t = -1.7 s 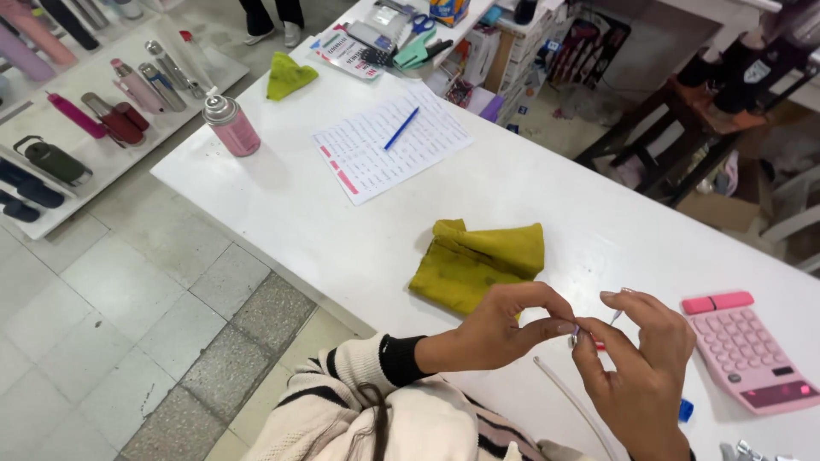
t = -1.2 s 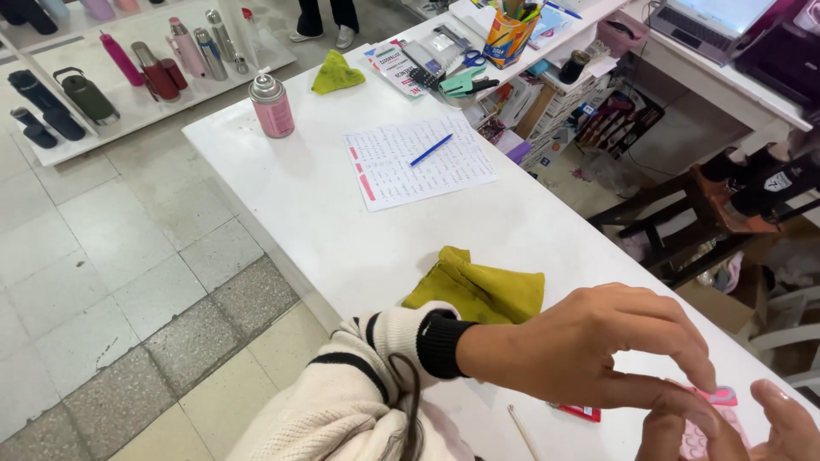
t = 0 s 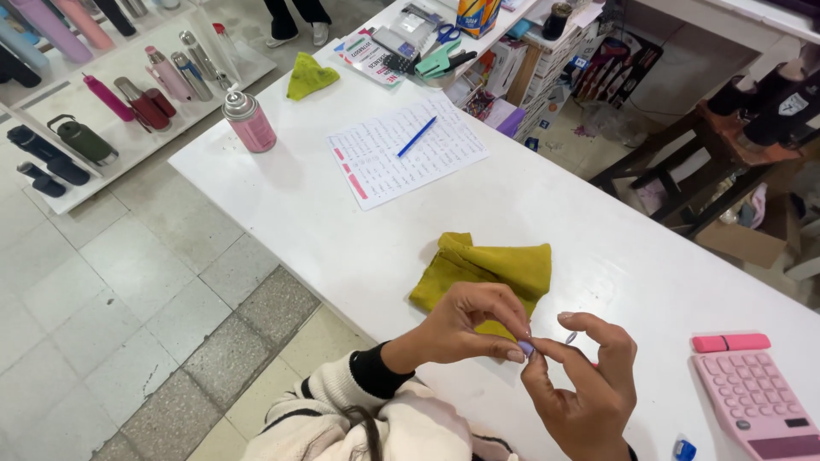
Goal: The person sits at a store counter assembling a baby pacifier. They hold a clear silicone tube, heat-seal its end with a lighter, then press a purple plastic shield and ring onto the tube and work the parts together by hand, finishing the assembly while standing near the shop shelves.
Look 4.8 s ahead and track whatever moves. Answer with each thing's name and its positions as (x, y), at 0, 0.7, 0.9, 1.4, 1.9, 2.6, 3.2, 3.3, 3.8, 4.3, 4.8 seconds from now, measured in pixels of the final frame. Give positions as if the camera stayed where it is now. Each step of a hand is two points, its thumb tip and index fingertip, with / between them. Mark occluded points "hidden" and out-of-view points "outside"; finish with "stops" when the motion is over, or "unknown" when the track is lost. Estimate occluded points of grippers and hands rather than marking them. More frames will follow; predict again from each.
purple silicone cap with tethered ring: (527, 348) (527, 389) (529, 392) (535, 380) (536, 381) (539, 397) (540, 402) (542, 401) (548, 387) (552, 399) (551, 402)
left hand: (515, 358)/(523, 339) (517, 399)/(524, 378) (515, 401)/(525, 378) (524, 389)/(522, 372) (527, 388)/(527, 376) (525, 397)/(530, 369) (526, 402)/(534, 376) (530, 403)/(540, 389) (535, 392)/(546, 377) (539, 407)/(545, 380) (538, 411)/(536, 383)
right hand: (537, 355)/(541, 340) (536, 401)/(553, 374) (539, 405)/(559, 384) (546, 446)/(584, 448) (533, 421)/(566, 423) (543, 409)/(559, 380) (541, 414)/(559, 398) (542, 414)/(558, 400) (568, 401)/(587, 390) (566, 403)/(566, 393) (566, 405)/(565, 400)

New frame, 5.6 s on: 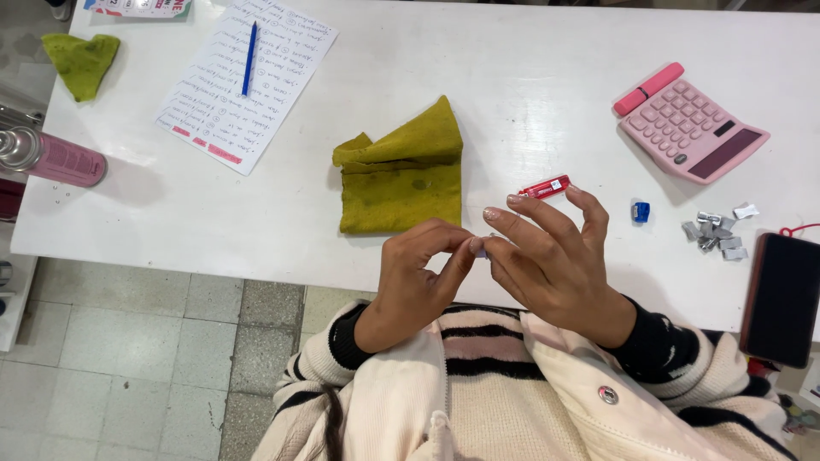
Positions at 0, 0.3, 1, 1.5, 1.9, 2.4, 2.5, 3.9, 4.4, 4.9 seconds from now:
purple silicone cap with tethered ring: (482, 251) (474, 253) (490, 242) (487, 245) (490, 247) (491, 249) (486, 249) (483, 265) stops
left hand: (478, 244)/(478, 239) (473, 236)/(466, 241) (484, 244)/(478, 219) (483, 252)/(480, 240) (479, 250)/(482, 243) (487, 258)/(480, 237) (486, 260)/(479, 242) (477, 284)/(459, 287) (480, 282)/(456, 285) (477, 275)/(442, 291)
right hand: (487, 245)/(494, 248) (483, 248)/(487, 249) (503, 239)/(501, 236) (497, 246)/(498, 238) (494, 244)/(494, 236) (504, 245)/(504, 242) (495, 250)/(499, 242) (493, 266)/(492, 252) (500, 267)/(493, 253) (491, 257)/(496, 251)

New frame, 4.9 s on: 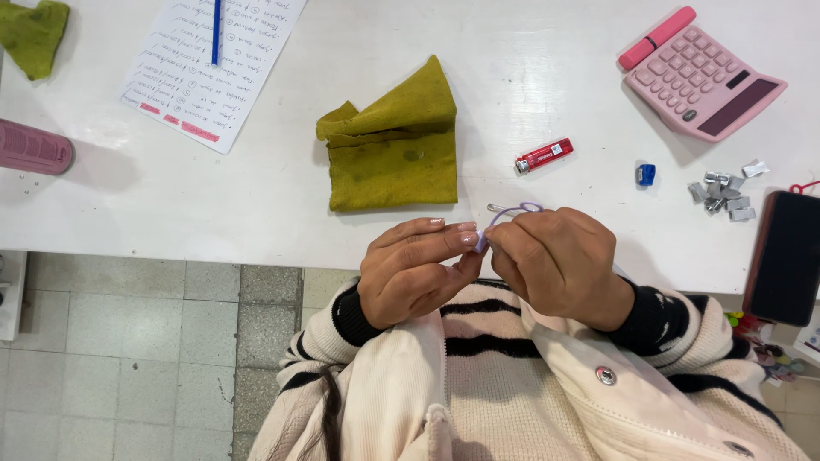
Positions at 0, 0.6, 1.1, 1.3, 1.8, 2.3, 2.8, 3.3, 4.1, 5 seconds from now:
purple silicone cap with tethered ring: (482, 241) (469, 226) (480, 241) (485, 245) (484, 235) (496, 244) (495, 248) (495, 244) (495, 241) (495, 236)
left hand: (479, 252)/(443, 272) (466, 241)/(447, 227) (475, 250)/(467, 234) (478, 255)/(472, 239) (479, 244)/(472, 227) (495, 255)/(484, 238) (494, 264)/(483, 248) (493, 255)/(484, 238) (491, 251)/(486, 237) (492, 247)/(487, 235)
right hand: (494, 232)/(499, 226) (561, 218)/(562, 222) (504, 243)/(513, 218) (499, 252)/(505, 231) (517, 243)/(542, 241) (497, 254)/(503, 236) (501, 254)/(502, 245) (495, 249)/(498, 237) (499, 238)/(501, 228) (503, 231)/(502, 228)

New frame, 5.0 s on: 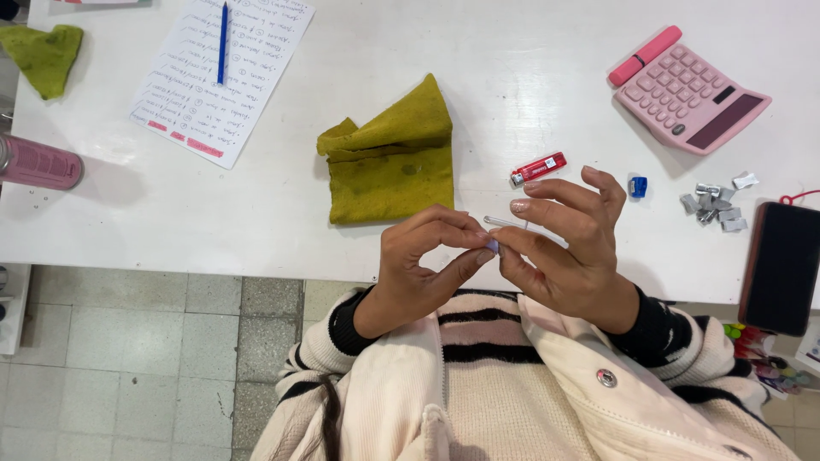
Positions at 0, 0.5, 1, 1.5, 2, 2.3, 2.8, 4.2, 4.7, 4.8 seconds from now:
purple silicone cap with tethered ring: (492, 245) (485, 250) (438, 293) (449, 300) (438, 301) (446, 266) (447, 243) (452, 256) (451, 259) (453, 263)
left hand: (489, 255)/(484, 243) (477, 261)/(476, 248) (442, 306)/(427, 297) (453, 313)/(434, 299) (445, 312)/(427, 299) (448, 275)/(432, 267) (454, 256)/(443, 240) (454, 272)/(449, 271) (451, 278)/(449, 276) (452, 281)/(449, 280)
right hand: (500, 240)/(498, 237) (496, 244)/(491, 238) (443, 287)/(445, 292) (454, 303)/(454, 299) (446, 300)/(439, 297) (451, 268)/(445, 259) (455, 242)/(454, 234) (462, 268)/(461, 260) (464, 273)/(464, 265) (465, 277)/(467, 268)

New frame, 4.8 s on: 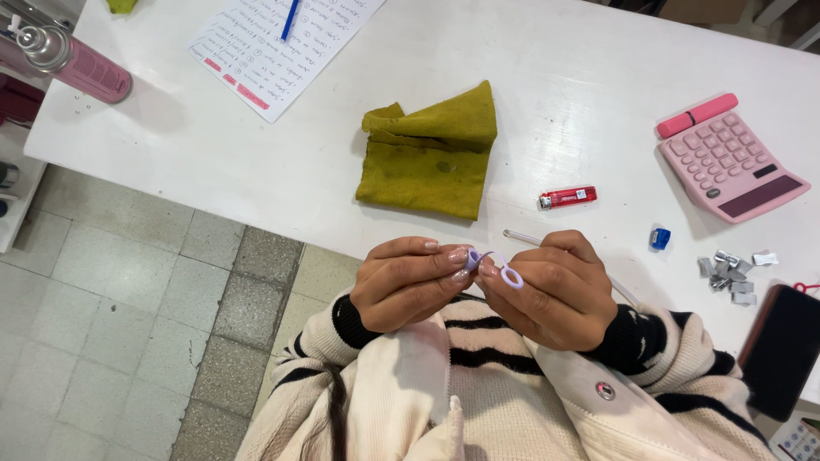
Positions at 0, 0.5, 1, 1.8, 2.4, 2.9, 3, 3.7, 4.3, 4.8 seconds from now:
purple silicone cap with tethered ring: (474, 259) (476, 267) (479, 254) (483, 254) (513, 243) (514, 221) (517, 223) (507, 230) (501, 234) (507, 242)
left hand: (467, 277)/(467, 274) (469, 286)/(467, 284) (485, 275)/(466, 257) (490, 274)/(472, 247) (514, 264)/(498, 242) (519, 238)/(505, 202) (525, 248)/(505, 194) (511, 248)/(496, 222) (508, 249)/(493, 228) (513, 256)/(499, 235)
right hand: (481, 275)/(488, 266) (477, 288)/(486, 280) (529, 290)/(559, 290) (480, 256)/(498, 246) (499, 246)/(515, 235) (513, 216)/(525, 205) (509, 221)/(528, 210) (508, 223)/(513, 209) (505, 233)/(510, 220) (519, 239)/(523, 235)

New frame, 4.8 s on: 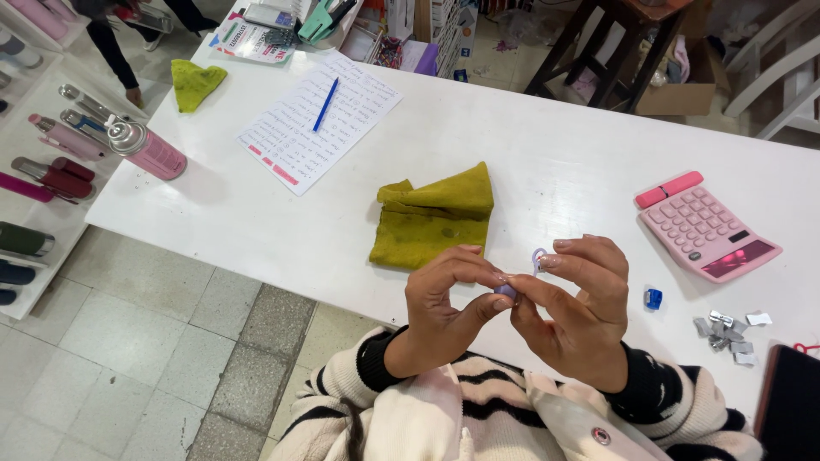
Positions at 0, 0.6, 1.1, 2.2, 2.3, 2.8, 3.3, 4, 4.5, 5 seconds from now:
purple silicone cap with tethered ring: (505, 291) (494, 287) (496, 290) (461, 253) (460, 251) (470, 257) (485, 276) stops
left hand: (510, 302)/(497, 284) (498, 297)/(486, 281) (500, 302)/(489, 283) (456, 260)/(455, 246) (450, 251)/(455, 239) (455, 255)/(465, 253) (472, 274)/(483, 268) (475, 273)/(483, 269) (475, 280)/(475, 263) (482, 288)/(473, 270)
right hand: (516, 289)/(518, 284) (503, 284)/(503, 271) (506, 290)/(512, 282) (499, 288)/(521, 280) (498, 296)/(523, 294) (501, 284)/(513, 274) (513, 261)/(504, 256) (511, 265)/(507, 260) (511, 284)/(528, 282) (507, 280)/(521, 274)

